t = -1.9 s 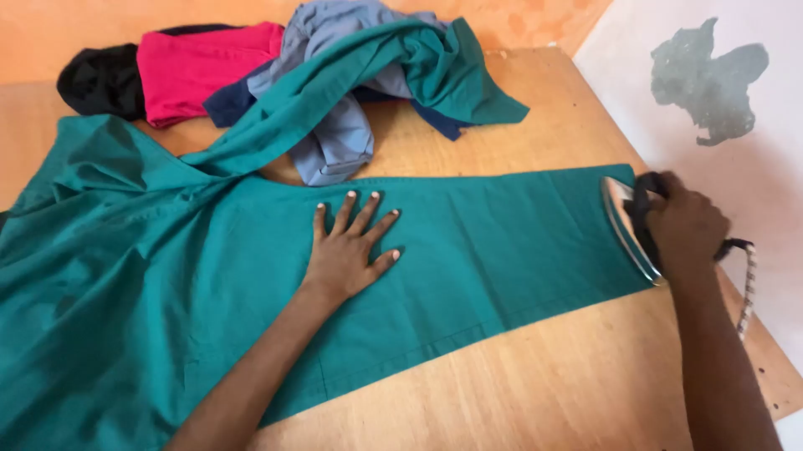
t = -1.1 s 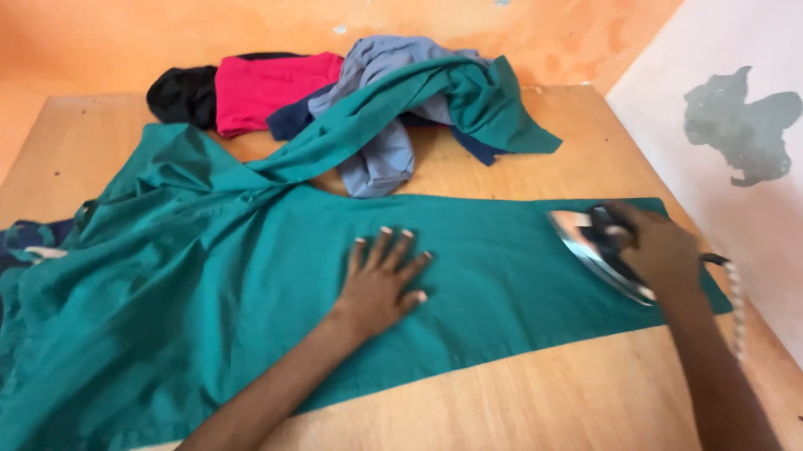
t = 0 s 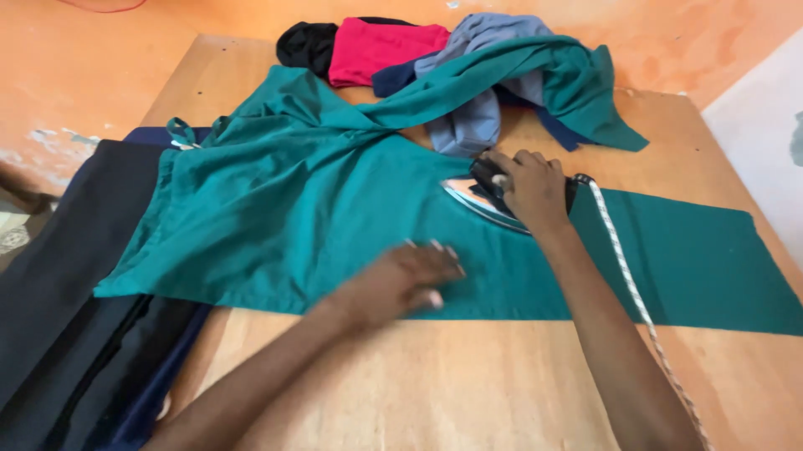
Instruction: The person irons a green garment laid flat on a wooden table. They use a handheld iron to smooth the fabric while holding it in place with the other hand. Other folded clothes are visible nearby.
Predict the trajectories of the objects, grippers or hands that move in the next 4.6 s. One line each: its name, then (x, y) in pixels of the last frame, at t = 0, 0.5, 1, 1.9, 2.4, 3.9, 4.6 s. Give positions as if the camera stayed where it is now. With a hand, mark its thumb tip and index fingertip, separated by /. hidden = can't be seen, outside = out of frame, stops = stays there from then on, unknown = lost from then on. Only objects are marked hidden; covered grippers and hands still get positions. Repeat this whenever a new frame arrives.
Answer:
black and chrome clothes iron: (494, 197) (416, 189) (385, 176) (429, 232) (483, 281) (655, 246) (756, 282)
left hand: (436, 305)/(454, 275) (321, 237)/(323, 204) (290, 206)/(268, 185) (266, 212)/(256, 184) (353, 248)/(354, 216) (438, 214)/(442, 184) (427, 203)/(428, 174)
right hand: (497, 184)/(487, 159) (415, 173)/(404, 148) (380, 153)/(373, 132) (424, 219)/(407, 192) (486, 275)/(468, 246) (665, 225)/(668, 204) (784, 254)/(792, 243)

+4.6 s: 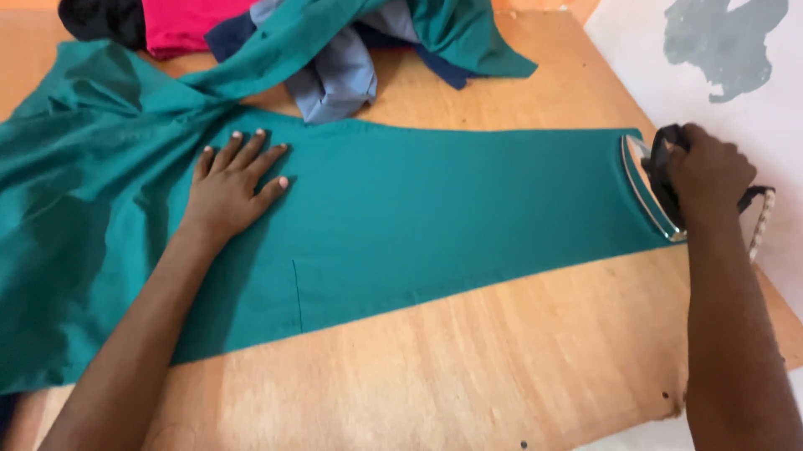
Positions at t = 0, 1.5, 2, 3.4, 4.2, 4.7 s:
black and chrome clothes iron: (657, 183) (494, 151) (646, 159) (228, 163) (182, 192) (169, 217)
left hand: (286, 183)/(281, 146) (281, 183)/(276, 148) (278, 184)/(272, 146) (57, 222)/(41, 184) outside outside
right hand: (679, 148)/(685, 134) (489, 113)/(499, 94) (669, 126)/(671, 111) (207, 140)/(182, 109) (167, 184)/(135, 156) (139, 211)/(147, 178)

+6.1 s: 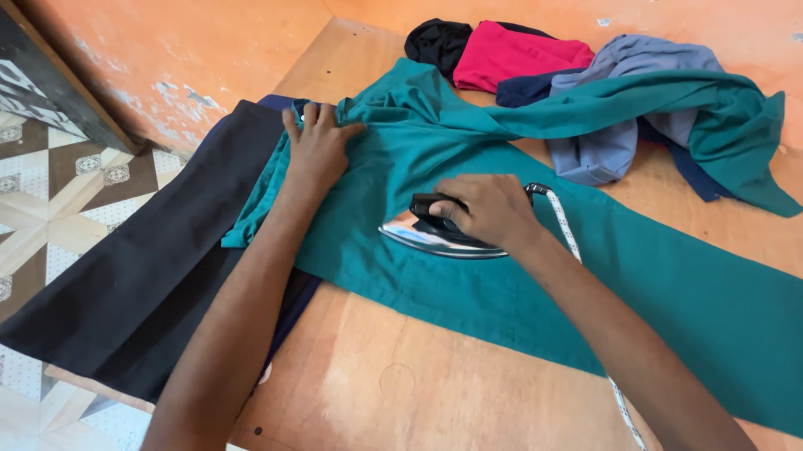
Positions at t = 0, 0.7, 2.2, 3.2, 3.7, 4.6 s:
black and chrome clothes iron: (443, 228) (401, 248) (686, 346) (684, 308) (660, 253) (627, 226)
left hand: (336, 144)/(363, 128) (389, 179)/(394, 148) (544, 281)/(555, 252) stops
right hand: (429, 209)/(440, 197) (397, 240)/(393, 224) (693, 345)/(696, 346) (736, 304)/(717, 279) (704, 252)/(682, 222) (666, 232)/(646, 188)

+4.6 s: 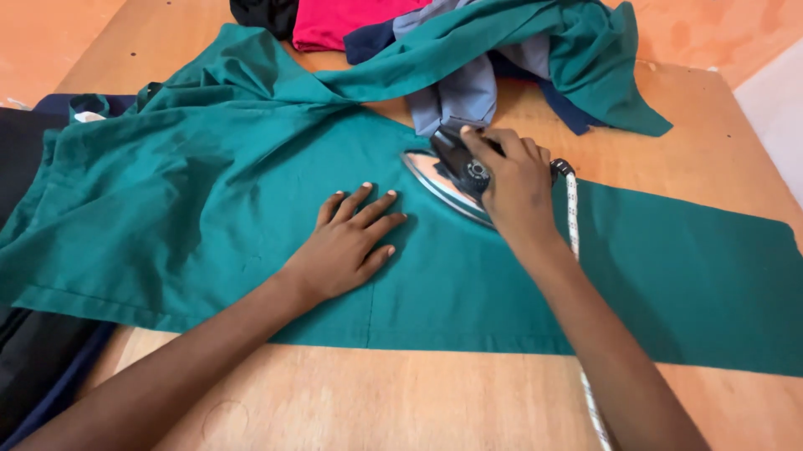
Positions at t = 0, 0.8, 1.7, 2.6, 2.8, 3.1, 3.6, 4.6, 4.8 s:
black and chrome clothes iron: (458, 177) (616, 226) (656, 279) (758, 268) (765, 284) (779, 269) (788, 278) (773, 269) (712, 253)
right hand: (496, 175)/(464, 132) (661, 229)/(640, 185) (704, 275)/(674, 247) outside outside outside outside outside (767, 245)/(759, 213)

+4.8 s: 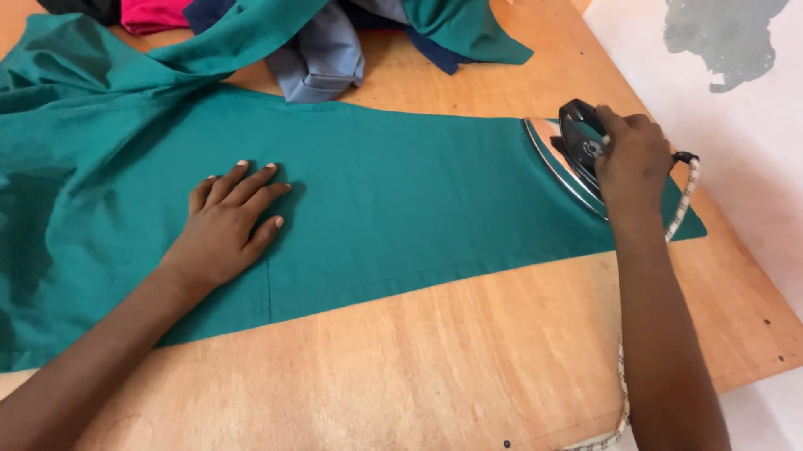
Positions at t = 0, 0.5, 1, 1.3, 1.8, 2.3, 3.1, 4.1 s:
black and chrome clothes iron: (577, 160) (598, 160) (627, 180) (611, 192) (608, 204) (592, 196) (540, 163) (492, 147)
right hand: (616, 142)/(604, 114) (639, 140)/(629, 114) (663, 160)/(655, 130) (641, 136)/(633, 155) (617, 148)/(635, 173) (619, 130)/(626, 156) (568, 105)/(575, 137) (514, 87)/(525, 109)

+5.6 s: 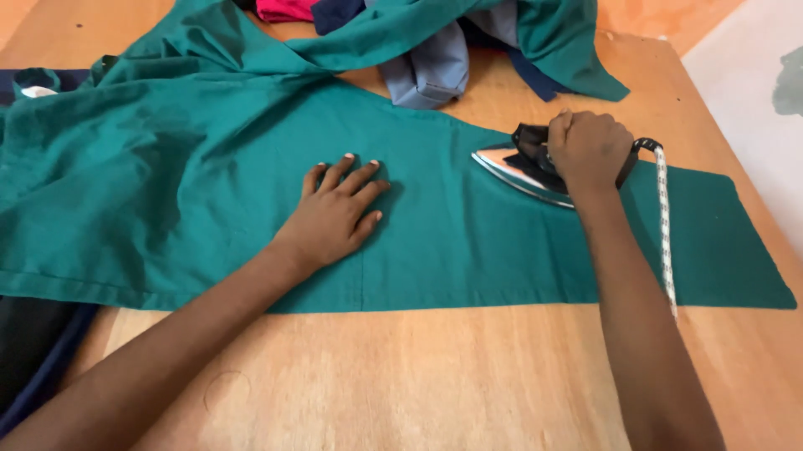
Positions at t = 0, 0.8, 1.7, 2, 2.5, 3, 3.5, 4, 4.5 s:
black and chrome clothes iron: (532, 167) (526, 219) (458, 146) (443, 148) (425, 140) (360, 128) (324, 116) (306, 134) (303, 127)
left hand: (376, 214)/(382, 183) (320, 177)/(321, 139) (270, 140)/(268, 121) (368, 131)/(373, 114) (316, 139)/(319, 99) (184, 153)/(178, 116) (169, 148)/(174, 112) stops
right hand: (566, 110)/(576, 132) (552, 166)/(562, 192) (482, 86)/(494, 113) (459, 88)/(476, 113) (443, 76)/(461, 104) (365, 57)/(384, 88) (320, 41)/(344, 76) (287, 65)/(322, 87) (295, 49)/(324, 80)

